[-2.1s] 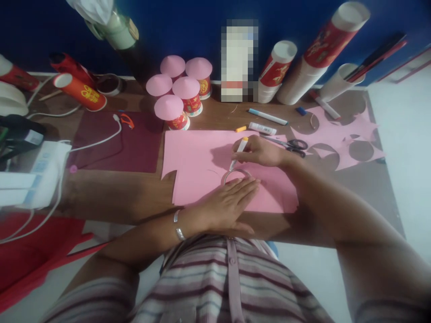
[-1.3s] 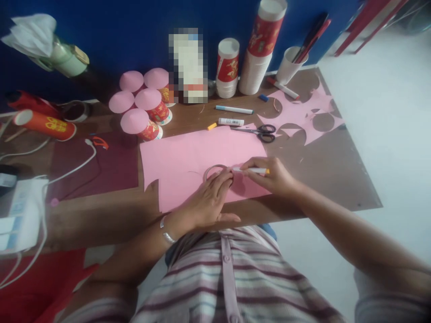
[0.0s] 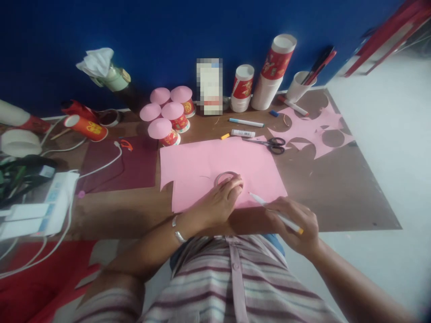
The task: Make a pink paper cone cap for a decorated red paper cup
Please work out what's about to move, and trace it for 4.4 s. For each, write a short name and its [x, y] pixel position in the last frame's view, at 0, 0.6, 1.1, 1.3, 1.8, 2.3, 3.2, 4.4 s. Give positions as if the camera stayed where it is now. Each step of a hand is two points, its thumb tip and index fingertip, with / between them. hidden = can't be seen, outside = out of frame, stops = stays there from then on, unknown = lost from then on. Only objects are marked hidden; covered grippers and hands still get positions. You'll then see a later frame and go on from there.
white marker with yellow end: [277, 214] [280, 215] [275, 219] [257, 226] [227, 225] [216, 203] [241, 216] [280, 149]
left hand: [232, 198]/[246, 190] [230, 198]/[247, 190] [217, 181]/[235, 161] [223, 182]/[243, 169] [222, 189]/[240, 178] stops
right hand: [270, 212]/[266, 212] [273, 212]/[267, 213] [269, 217]/[262, 216] [252, 224]/[245, 223] [224, 223]/[221, 221] [218, 206]/[214, 205] [236, 214]/[233, 213] [276, 153]/[275, 147]

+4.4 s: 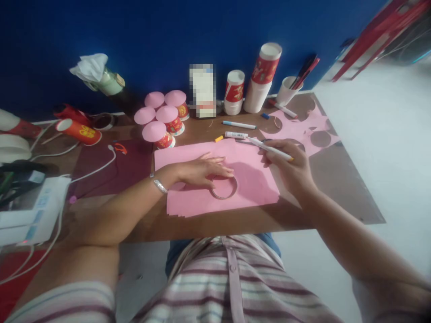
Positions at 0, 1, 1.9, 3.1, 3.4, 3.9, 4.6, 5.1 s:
white marker with yellow end: [270, 149] [231, 131] [230, 136] [227, 140] [226, 139] [228, 137] [233, 134] [233, 134]
yellow marker cap: [219, 139] [213, 136] [211, 135] [213, 138] [214, 138] [218, 135] [221, 133] [221, 133]
left hand: [217, 187]/[235, 177] [210, 138]/[211, 137] [210, 136]/[210, 134] [213, 137]/[213, 137] [212, 138]/[215, 138] [212, 137]/[215, 132] [211, 138]/[214, 139] [210, 137]/[213, 138]
right hand: [266, 153]/[266, 148] [233, 130]/[231, 131] [232, 136]/[229, 135] [229, 140]/[225, 139] [228, 139]/[223, 139] [231, 140]/[227, 138] [236, 135]/[234, 126] [241, 127]/[240, 121]

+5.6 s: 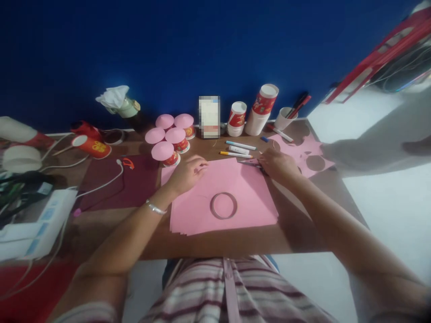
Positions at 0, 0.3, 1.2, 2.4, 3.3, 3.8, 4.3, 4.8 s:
thin tape roll: [224, 205] [224, 205] [225, 206] [154, 193] [152, 192] stops
black-handled scissors: [256, 164] [259, 165] [229, 187] [223, 160] [240, 156] [257, 151] [274, 125] [228, 153]
pink paper sheet with notched corner: [220, 191] [220, 191] [220, 191] [220, 191] [219, 191] [218, 183] [200, 168] [172, 191]
left hand: [205, 168]/[208, 166] [197, 199]/[199, 192] [213, 204]/[211, 206] [144, 194]/[142, 196] [143, 191]/[141, 194] [216, 225]/[214, 208] [213, 192]/[196, 176] [209, 195]/[210, 194]

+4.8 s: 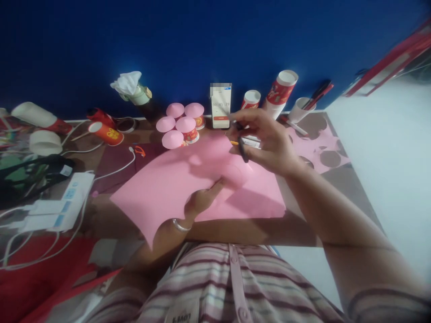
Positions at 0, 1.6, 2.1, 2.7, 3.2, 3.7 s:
black-handled scissors: [240, 144] [235, 183] stops
pink paper sheet with notched corner: [182, 179] [195, 171] stops
right hand: [233, 152]/[231, 123] [226, 192]/[229, 197] [225, 191]/[229, 197] [226, 191]/[229, 197] [227, 192]/[229, 197] [229, 193]/[228, 190]

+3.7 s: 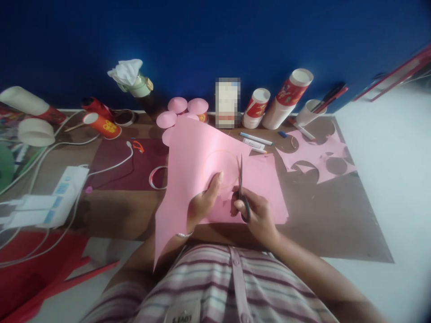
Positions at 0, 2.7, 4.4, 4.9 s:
black-handled scissors: [241, 190] [250, 194] [256, 199] [256, 198]
pink paper sheet with notched corner: [198, 172] hidden hidden [206, 169]
right hand: [233, 199]/[231, 195] [245, 205]/[238, 201] [251, 211]/[245, 205] [251, 209]/[245, 203]

